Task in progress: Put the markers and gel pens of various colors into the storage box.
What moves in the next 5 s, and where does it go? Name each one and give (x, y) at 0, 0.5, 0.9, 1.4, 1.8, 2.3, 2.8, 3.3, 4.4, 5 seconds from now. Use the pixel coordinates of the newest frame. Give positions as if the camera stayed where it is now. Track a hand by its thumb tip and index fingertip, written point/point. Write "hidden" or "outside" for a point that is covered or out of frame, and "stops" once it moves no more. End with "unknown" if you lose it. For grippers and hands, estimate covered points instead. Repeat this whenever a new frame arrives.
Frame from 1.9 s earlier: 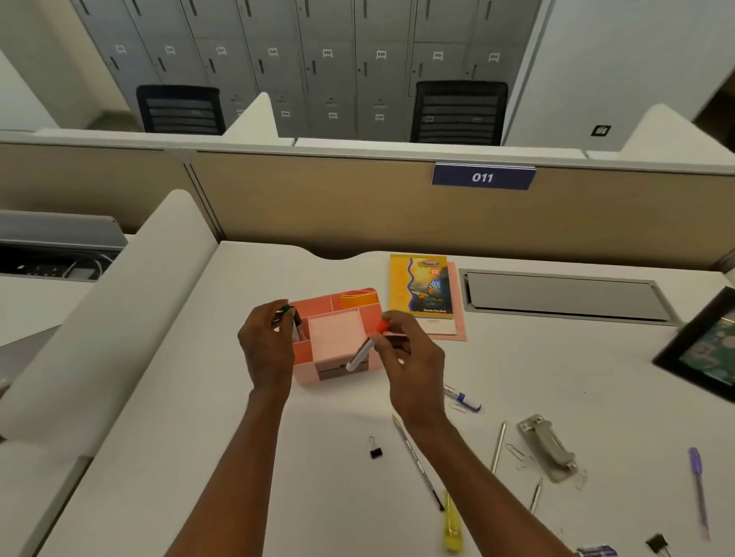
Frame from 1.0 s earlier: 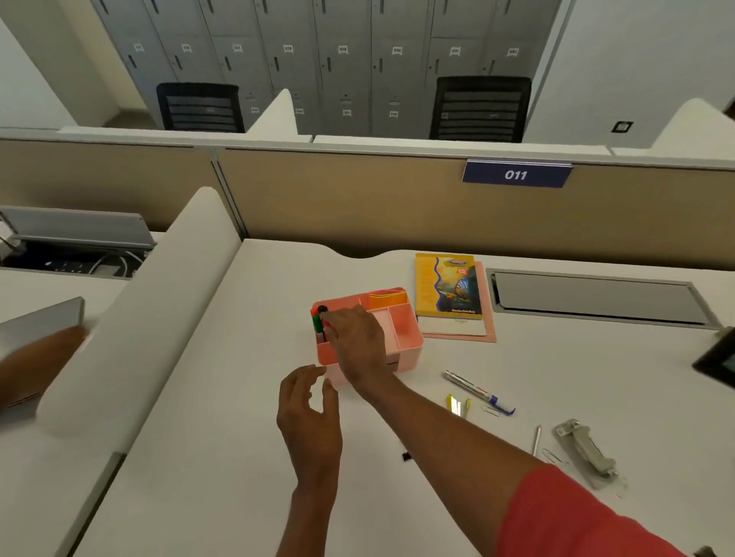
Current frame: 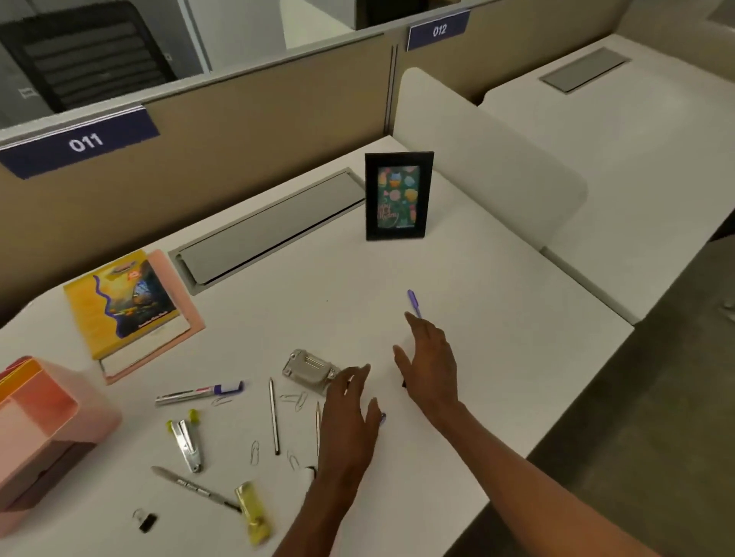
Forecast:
purple gel pen: (416, 310) (406, 305) (352, 333) (315, 347) (272, 337) (66, 405) outside outside outside outside
orange gel pen with blue cap: (381, 419) (375, 423) (349, 409) (278, 403) (214, 398) outside outside outside outside outside
white marker with blue cap: (200, 393) (200, 393) (200, 393) (200, 393) (200, 393) (200, 393) (200, 393) (200, 393) (200, 393) (154, 371)
left hand: (374, 399)/(366, 365) (377, 445)/(373, 404) (348, 442)/(350, 418) (276, 434)/(277, 412) (210, 410)/(202, 387) outside outside outside (178, 424)/(162, 399) (165, 438)/(150, 415)
right hand: (397, 346)/(411, 315) (408, 311)/(407, 292) (353, 340)/(351, 324) (318, 354)/(313, 342) (277, 342)/(264, 323) (50, 403)/(38, 376) outside outside (206, 379)/(194, 356) (162, 364)/(166, 347)

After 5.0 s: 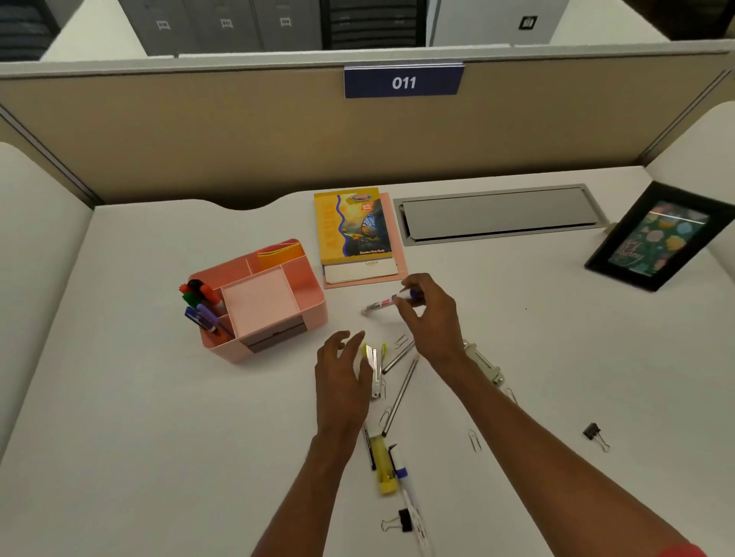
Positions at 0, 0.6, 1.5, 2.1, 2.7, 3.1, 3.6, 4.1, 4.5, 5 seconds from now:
white marker with blue cap: (392, 301) (351, 313) (338, 277) (208, 269) (205, 290) (212, 296) stops
white marker with blue cap: (410, 502) (416, 523) (290, 306) (156, 272) (186, 295) (196, 297) stops
silver pencil: (399, 357) (399, 357) (399, 357) (399, 357) (399, 357) (399, 357) (399, 357) (399, 357) (421, 335) (377, 333)
silver pencil: (400, 396) (400, 396) (400, 396) (400, 396) (400, 396) (400, 396) (400, 396) (400, 396) (454, 418) (504, 429)
left hand: (366, 357)/(360, 332) (409, 498)/(391, 489) (288, 299)/(268, 275) (146, 256)/(118, 232) (184, 295)/(169, 277) (198, 309)/(185, 293) (286, 332)/(259, 299) (387, 396)/(383, 361) (420, 355)/(418, 327) (431, 326)/(432, 309)
right hand: (396, 298)/(403, 285) (350, 297)/(357, 277) (345, 265)/(354, 240) (200, 254)/(202, 233) (191, 283)/(192, 272) (213, 309)/(207, 284) (283, 345)/(286, 299) (420, 403)/(424, 363) (435, 402)/(434, 399) (469, 409)/(469, 405)

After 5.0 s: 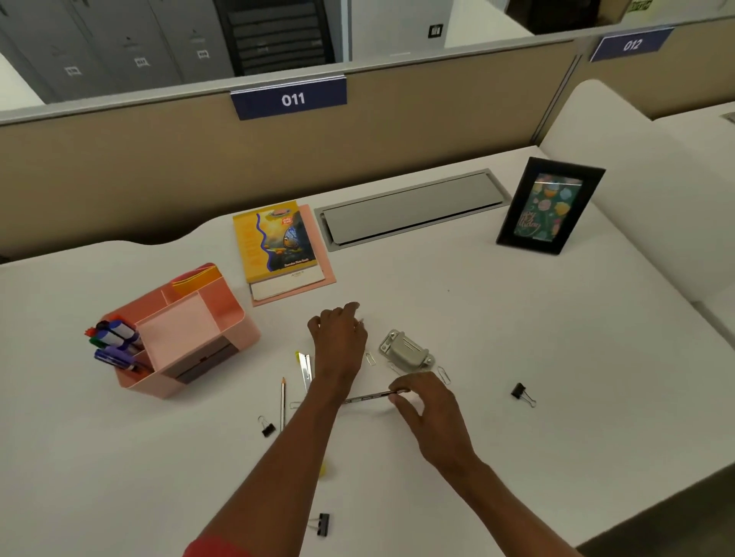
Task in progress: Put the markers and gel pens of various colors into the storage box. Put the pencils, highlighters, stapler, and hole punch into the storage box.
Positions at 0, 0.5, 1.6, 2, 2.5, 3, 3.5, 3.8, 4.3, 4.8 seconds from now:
silver pencil: (283, 408) (283, 408) (283, 408) (283, 408) (283, 408) (280, 399) (278, 389) (196, 350) (100, 354) hidden
silver pencil: (293, 340) (200, 350) (104, 370) stops
silver pencil: (373, 396) (274, 340) (132, 348) (129, 357) hidden hidden hidden hidden hidden hidden
left hand: (357, 322)/(357, 306) (181, 331)/(164, 317) (114, 372)/(89, 368) (108, 378)/(67, 373) (217, 403)/(192, 390) (273, 441)/(262, 418) (257, 430)/(247, 412) (244, 429)/(237, 409) (210, 421)/(197, 403) (230, 409)/(220, 391)
right hand: (394, 392)/(393, 388) (290, 334)/(289, 322) (94, 345)/(98, 333) (98, 357)/(99, 343) (214, 382)/(221, 351) (269, 404)/(278, 397) (265, 373)/(272, 371) (193, 326)/(198, 314) (87, 335)/(91, 320) (162, 352)/(159, 328)

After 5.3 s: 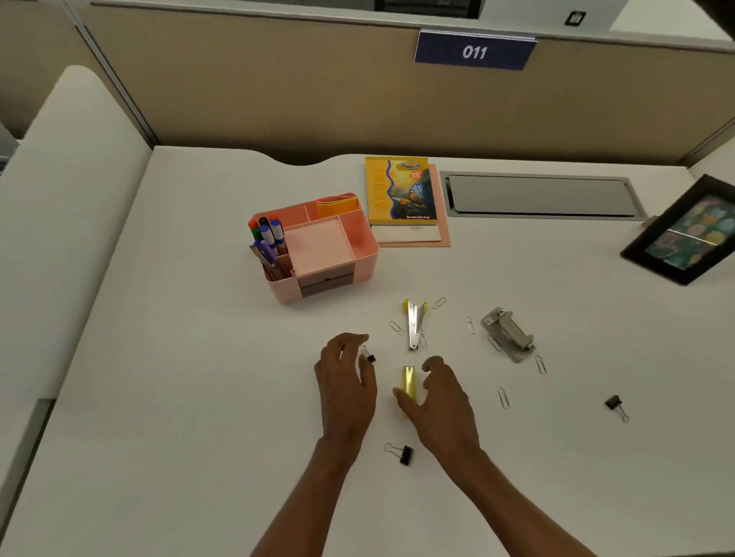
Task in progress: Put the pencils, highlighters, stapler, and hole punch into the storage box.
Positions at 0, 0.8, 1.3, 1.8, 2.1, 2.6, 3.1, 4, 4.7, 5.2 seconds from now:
yellow highlighter: (409, 386) (377, 323) (298, 234) (283, 254) (282, 253) (283, 276) stops
yellow and silver stapler: (413, 324) (413, 324) (413, 324) (413, 324) (413, 324) (413, 324) (413, 324) (428, 316) (318, 187) (286, 201)
left hand: (362, 358)/(366, 337) (352, 367)/(358, 343) (335, 351)/(338, 327) (308, 301)/(298, 279) (297, 292)/(288, 271) (307, 292)/(292, 270) (384, 319)/(375, 295) (397, 334)/(388, 306) (383, 326)/(373, 297) (383, 319)/(372, 291)
right hand: (395, 388)/(423, 368) (381, 334)/(384, 316) (294, 236)/(295, 210) (281, 254)/(274, 241) (281, 252)/(278, 241) (311, 266)/(301, 254) (390, 307)/(396, 282) (420, 313)/(435, 299) (325, 196)/(323, 169) (286, 213)/(280, 192)

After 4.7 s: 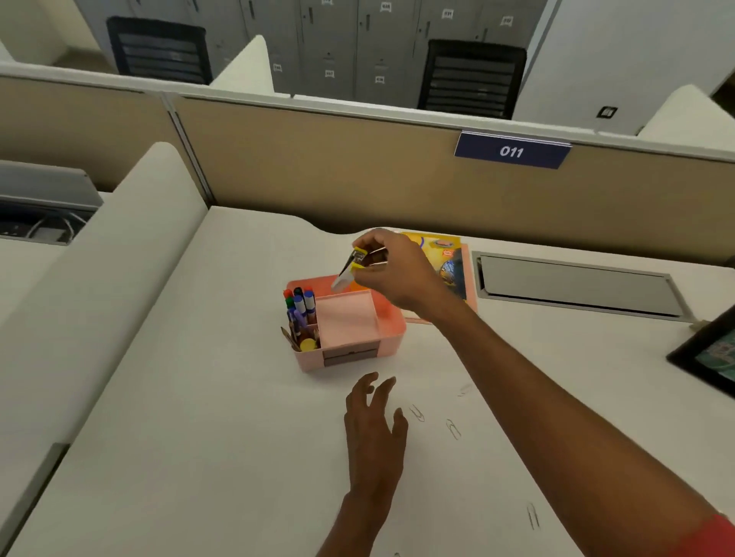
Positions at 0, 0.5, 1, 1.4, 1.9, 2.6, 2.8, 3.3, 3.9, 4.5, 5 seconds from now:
yellow and silver stapler: (351, 266) (318, 271) (320, 288) stops
grey metal hole punch: (537, 433) (537, 433) (537, 433) (537, 433) (537, 433) (535, 427) (544, 428) (545, 430) (483, 354) (398, 295) (386, 305)
left hand: (401, 410)/(393, 377) (402, 401)/(393, 370) (396, 391)/(387, 365) (396, 392)/(384, 366) (406, 389)/(384, 353) (533, 450)/(528, 418) (553, 436)/(549, 425) (565, 430)/(536, 409) (469, 359)/(458, 346) (400, 379)/(415, 371) (385, 379)/(399, 372)
right hand: (357, 276)/(357, 250) (317, 284)/(314, 264) (318, 293)/(314, 274) (319, 288)/(327, 279) (381, 321)/(392, 290) (534, 439)/(546, 434) (541, 441)/(544, 430) (547, 446)/(558, 431) (481, 371)/(515, 340) (387, 304)/(408, 264) (374, 312)/(387, 282)

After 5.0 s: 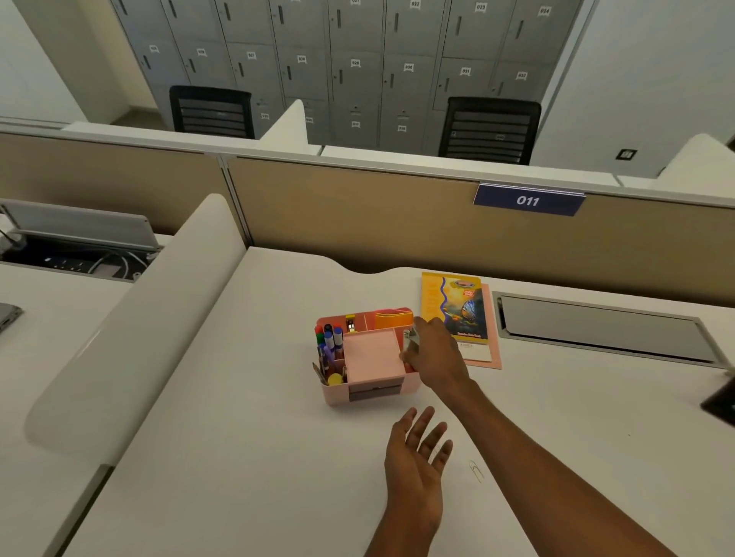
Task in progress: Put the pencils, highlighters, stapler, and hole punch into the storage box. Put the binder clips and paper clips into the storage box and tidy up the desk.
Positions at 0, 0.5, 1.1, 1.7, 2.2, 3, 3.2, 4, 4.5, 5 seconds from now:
small translucent organizer drawer: (376, 392) (376, 392) (376, 392) (376, 392) (376, 392) (387, 393) (386, 392) (389, 389) (389, 408) (399, 415)
left hand: (411, 417)/(424, 411) (413, 418)/(426, 413) (402, 414)/(416, 408) (493, 478)/(497, 464) (564, 553)/(563, 521) (376, 384)/(380, 378) (381, 386)/(375, 368) (383, 367)/(385, 370) (390, 379)/(386, 353) (414, 380)/(423, 353)
right hand: (400, 350)/(413, 323) (409, 347)/(411, 328) (411, 353)/(419, 325) (520, 485)/(526, 459) outside/(567, 542) (389, 396)/(385, 395) (381, 393)/(376, 395) (379, 387)/(389, 392) (386, 412)/(402, 423) (406, 427)/(424, 434)

